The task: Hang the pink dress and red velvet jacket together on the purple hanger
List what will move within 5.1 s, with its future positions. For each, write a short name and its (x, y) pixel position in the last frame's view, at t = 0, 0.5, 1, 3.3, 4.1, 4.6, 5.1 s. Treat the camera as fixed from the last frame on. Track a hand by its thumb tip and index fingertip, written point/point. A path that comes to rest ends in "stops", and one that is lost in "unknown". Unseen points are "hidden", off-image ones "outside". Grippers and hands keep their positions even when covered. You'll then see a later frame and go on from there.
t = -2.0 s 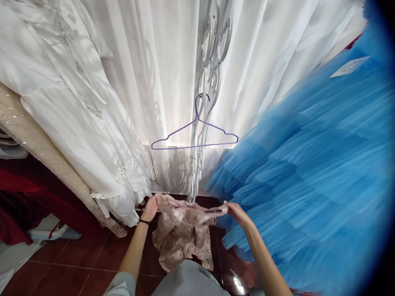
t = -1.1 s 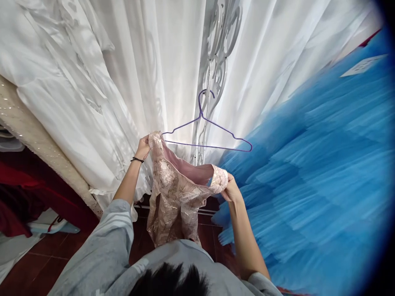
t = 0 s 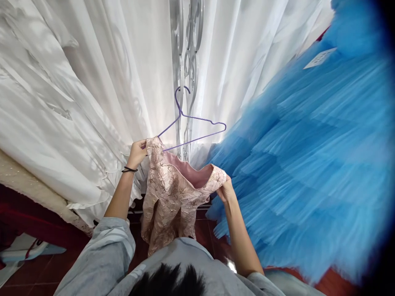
pink brocade dress: (173, 196) (192, 191) (194, 189) (174, 189) (178, 182) stops
red velvet jacket: hidden hidden hidden hidden (179, 244) (179, 226) (179, 220)
left hand: (157, 146)/(154, 143) (149, 147)/(146, 147) (148, 148)/(146, 142) (147, 219)/(146, 214) unknown
right hand: (215, 176)/(215, 169) (245, 153)/(247, 148) (222, 136)/(227, 140) unknown

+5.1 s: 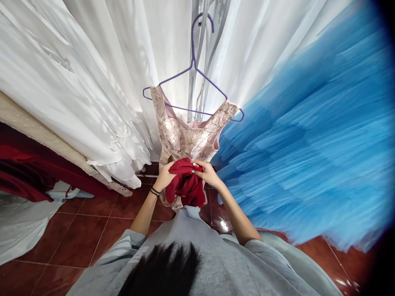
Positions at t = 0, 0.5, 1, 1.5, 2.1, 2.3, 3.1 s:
red velvet jacket: (185, 183) (193, 192) (194, 189) (181, 186) (185, 167) (187, 175) (177, 195)
left hand: (182, 170)/(182, 167) (190, 181)/(194, 170) (184, 172)/(191, 173) (174, 163)/(177, 161) (144, 149)/(147, 148) (146, 155)/(153, 154) (160, 162)/(159, 160)
right hand: (192, 170)/(188, 164) (194, 176)/(186, 174) (196, 178)/(191, 165) (196, 187)/(193, 178) (246, 157)/(237, 144) (241, 162)/(229, 155) (212, 171)/(205, 156)

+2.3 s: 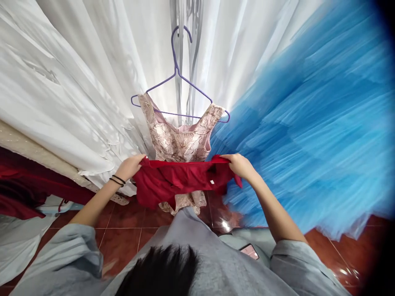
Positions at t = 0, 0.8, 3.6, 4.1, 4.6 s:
red velvet jacket: (180, 178) (171, 200) (218, 145) (185, 107) (186, 107)
left hand: (138, 162)/(145, 160) (152, 167)/(151, 165) unknown
right hand: (232, 161)/(220, 156) (204, 172)/(196, 158) (210, 116)/(211, 114) (224, 87)/(229, 93) (216, 106)/(217, 106)

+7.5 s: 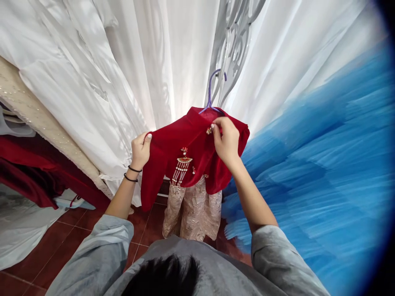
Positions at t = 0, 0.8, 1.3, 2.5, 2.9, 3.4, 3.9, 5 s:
red velvet jacket: (193, 154) (201, 153) (202, 151) (208, 154) (209, 150) (208, 156) (207, 166) (209, 154)
left hand: (152, 132)/(150, 143) (199, 132)/(204, 131) (196, 116)/(193, 116) (189, 144)/(185, 146) (191, 133)/(195, 136) (200, 130)/(200, 130) (198, 128)/(202, 129) (203, 173)/(204, 170)
right hand: (212, 123)/(207, 125) (219, 134)/(226, 127) (218, 112)/(217, 103) (200, 192)/(199, 199) (194, 166)/(190, 162) (203, 145)/(200, 145) (188, 141)/(185, 144) (193, 162)/(191, 163)

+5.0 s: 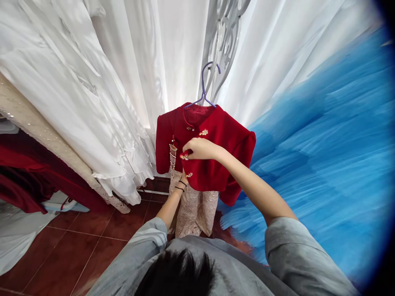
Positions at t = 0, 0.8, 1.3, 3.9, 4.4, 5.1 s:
pink brocade dress: (196, 210) (196, 210) (196, 210) (197, 182) (191, 178) (194, 177)
red velvet jacket: (204, 148) (204, 149) (197, 148) (239, 194) (227, 205) (193, 233)
left hand: (198, 167)/(200, 164) (171, 120)/(168, 111) (169, 124)/(165, 126) (166, 177)/(169, 181) (169, 179)/(169, 179) (164, 120)/(162, 113)
right hand: (189, 156)/(187, 156) (226, 123)/(229, 118) (225, 113)/(224, 113) (227, 187)/(226, 191) unknown

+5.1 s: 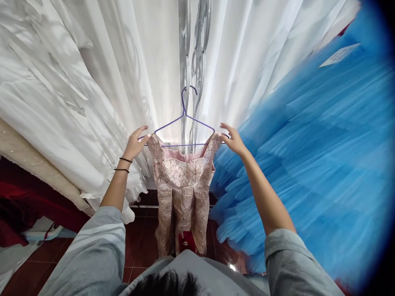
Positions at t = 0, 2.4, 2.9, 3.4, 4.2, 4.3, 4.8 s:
pink brocade dress: (183, 189) hidden (180, 234) (175, 236) (166, 201) (166, 195) (177, 186)

